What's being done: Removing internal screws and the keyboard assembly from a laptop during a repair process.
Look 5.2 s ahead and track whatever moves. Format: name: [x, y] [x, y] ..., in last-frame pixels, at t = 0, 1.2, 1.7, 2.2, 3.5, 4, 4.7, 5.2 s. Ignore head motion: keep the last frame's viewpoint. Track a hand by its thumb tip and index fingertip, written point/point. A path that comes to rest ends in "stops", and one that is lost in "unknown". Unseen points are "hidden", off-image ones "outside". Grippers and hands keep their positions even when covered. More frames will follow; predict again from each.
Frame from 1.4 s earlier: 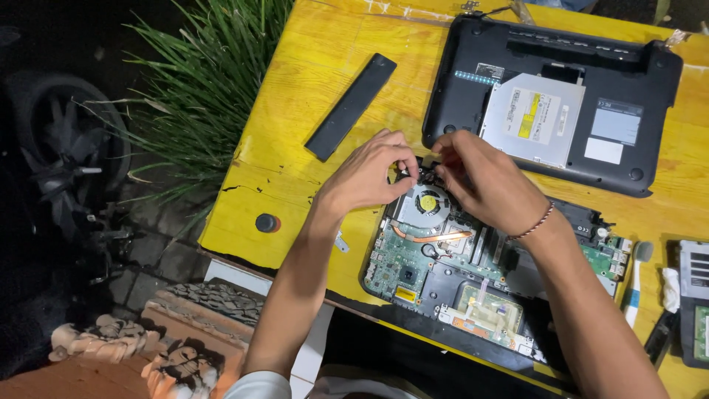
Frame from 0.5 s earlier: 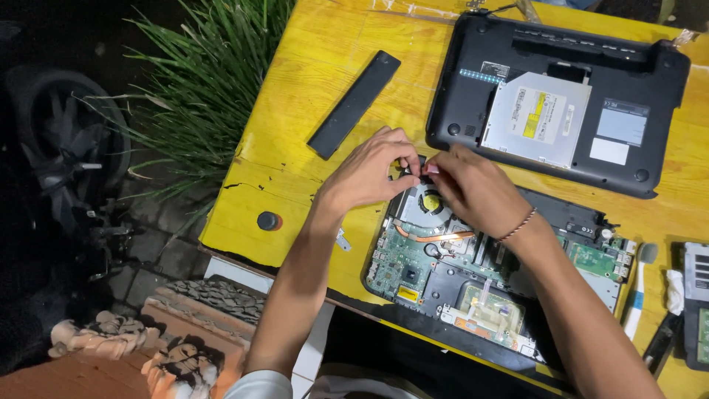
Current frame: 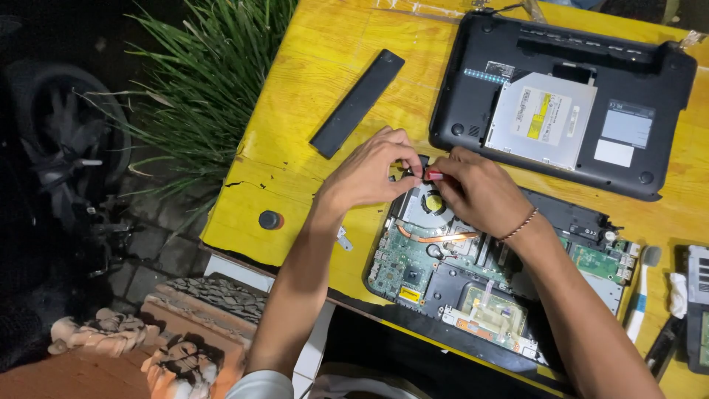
small red screwdriver: [435, 175] [444, 169] [437, 172] [432, 171] [461, 144] stops
right hand: [440, 185]/[436, 182] [439, 177]/[431, 178] [433, 183]/[428, 178] [428, 183]/[429, 174] [448, 139]/[444, 146] [448, 138]/[444, 144] [453, 135]/[449, 148] [467, 129]/[456, 149]

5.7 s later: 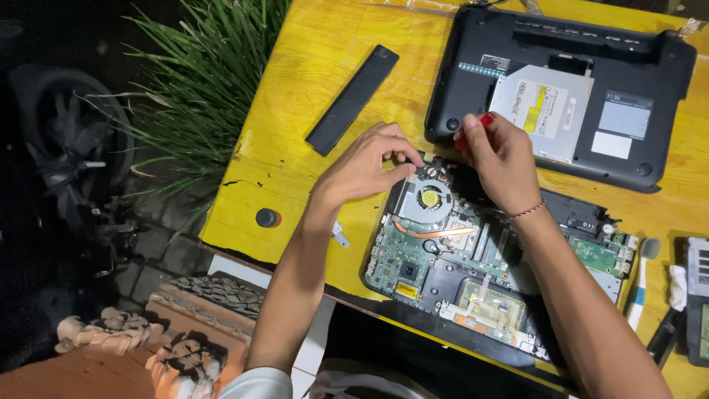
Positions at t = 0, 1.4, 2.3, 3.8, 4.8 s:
small red screwdriver: [465, 135] [436, 167] [431, 163] [469, 151] [487, 156]
left hand: [410, 171]/[417, 168] [415, 168]/[416, 169] [411, 184]/[419, 170] [399, 175]/[395, 164] [406, 173]/[389, 174]
right hand: [468, 119]/[457, 138] [436, 177]/[434, 167] [441, 178]/[429, 170] [460, 167]/[468, 168] [483, 172]/[492, 166]

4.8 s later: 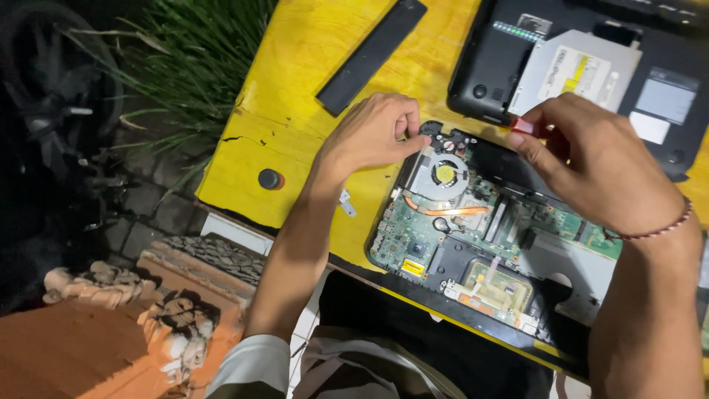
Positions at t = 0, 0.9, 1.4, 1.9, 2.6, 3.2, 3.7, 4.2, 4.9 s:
laptop keyboard and motherboard assembly: [504, 233] [513, 243] [512, 235] [514, 231] [516, 246] [518, 246] [518, 246] [524, 241] [623, 237]
small red screwdriver: [523, 126] [630, 356] [643, 333] [639, 335] [657, 361] [634, 346] [642, 339] [664, 336] hidden
left hand: [425, 140]/[407, 140] [437, 240]/[402, 194] [433, 192]/[402, 170] [449, 193]/[425, 173] [440, 204]/[423, 171] [435, 209]/[409, 164] [428, 208]/[404, 160] [439, 206]/[407, 160] [480, 155]/[463, 120]
right hand: [516, 144]/[526, 138] [597, 332]/[622, 347] [596, 316]/[619, 345] [607, 321]/[618, 344] [636, 328]/[653, 337] [610, 315]/[615, 349] [611, 315]/[621, 345] [621, 304]/[639, 326] outside

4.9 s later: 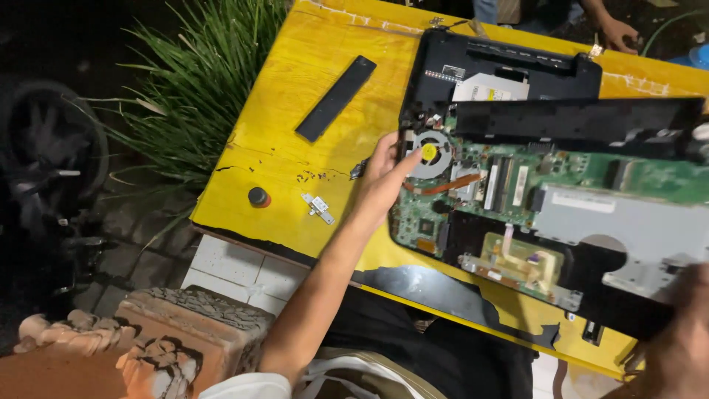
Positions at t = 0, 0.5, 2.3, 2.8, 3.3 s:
laptop keyboard and motherboard assembly: [537, 205] [523, 172] [556, 219] [556, 259] [498, 254]
left hand: [421, 151]/[409, 134] [369, 100]/[399, 92] [382, 146]/[409, 124] [406, 202]/[418, 161] [375, 210]/[375, 173]
right hand: [686, 237]/[685, 228] [655, 273]/[668, 251] unknown

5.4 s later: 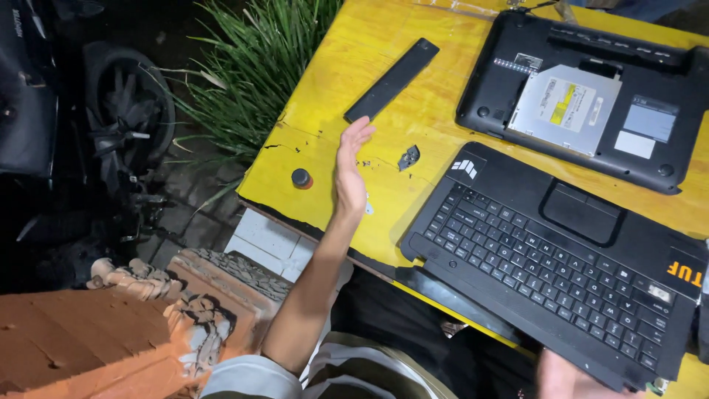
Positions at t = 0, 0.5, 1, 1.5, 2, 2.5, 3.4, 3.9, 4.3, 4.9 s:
laptop keyboard and motherboard assembly: hidden hidden hidden [568, 258] [590, 250] [617, 212] [543, 275] [529, 275] [558, 265] [625, 228]
small red screwdriver: hidden hidden hidden hidden [668, 352] outside outside outside [619, 370] [566, 264]
left hand: [345, 138]/[365, 118] [362, 149]/[366, 105] [415, 246]/[442, 190] [457, 236]/[477, 238] [451, 220]/[489, 217] [492, 195]/[501, 162] [416, 273]/[451, 267] [437, 279]/[444, 270] [440, 257]/[466, 249] [480, 208]/[495, 188]

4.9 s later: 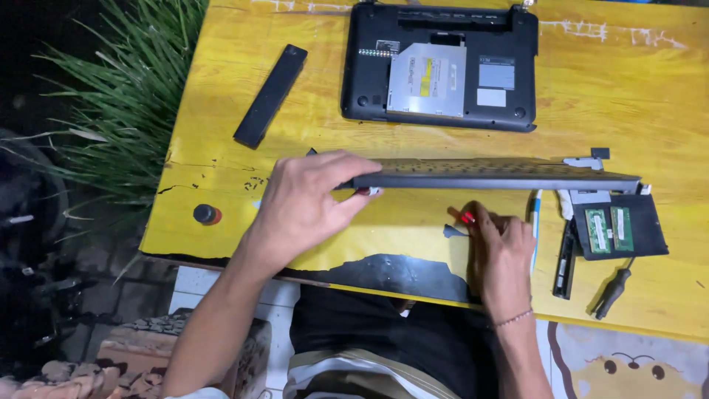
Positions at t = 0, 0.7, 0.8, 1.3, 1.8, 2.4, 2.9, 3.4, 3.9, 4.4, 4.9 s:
laptop keyboard and motherboard assembly: [487, 175] [478, 102] [477, 98] [480, 107] [470, 94] [468, 107] [463, 107] [460, 113] [462, 112] [463, 110] [473, 154]
small red screwdriver: [469, 218] [490, 215] [490, 215] [490, 215] [490, 215] [490, 215] [490, 215] [529, 196] [576, 191] [608, 193] [615, 211]
silver optical drive: [427, 80] [434, 66] [435, 64] [441, 54] [431, 49] [422, 158] [414, 248] [454, 206] [504, 207] [565, 209] [428, 243]
white and blue toothbrush: [535, 222] [535, 222] [535, 222] [535, 222] [535, 222] [535, 222] [535, 222] [537, 204] [586, 184] [622, 183] [628, 230]
crumpled white tissue: [566, 204] [566, 204] [566, 204] [566, 204] [566, 204] [566, 204] [566, 204] [566, 204] [591, 199] [626, 193] [634, 202]
slotted metal drive caddy: [585, 183] [585, 183] [585, 183] [585, 183] [585, 183] [585, 183] [585, 183] [585, 183] [617, 183] [652, 185] [658, 186]
black plastic access cover: [620, 226] [620, 226] [620, 226] [620, 226] [620, 226] [620, 226] [620, 226] [620, 226] [645, 237] [669, 237] [661, 237]
green RAM stick: [598, 231] [598, 231] [598, 231] [598, 231] [598, 231] [598, 231] [598, 231] [598, 231] [621, 235] [668, 236] [668, 237]
green RAM stick: [623, 228] [623, 228] [623, 228] [623, 228] [623, 228] [623, 228] [623, 228] [623, 228] [647, 237] hidden hidden
black-handled screwdriver: [613, 289] [613, 289] [613, 289] [613, 289] [613, 289] [613, 289] [613, 289] [613, 289] [626, 286] [643, 292] [663, 298]
left hand: [374, 193]/[378, 172] [384, 101]/[350, 91] [382, 91]/[343, 78] [383, 103]/[356, 90] [371, 94]/[363, 82] [370, 104]/[356, 92] [366, 104]/[356, 44] [363, 111]/[353, 51] [366, 111]/[347, 78] [366, 108]/[336, 95] [355, 160]/[362, 138]
right hand: [472, 226]/[472, 204] [595, 123]/[600, 114] [579, 117]/[582, 96] [486, 79]/[465, 46] [470, 66]/[456, 45] unknown

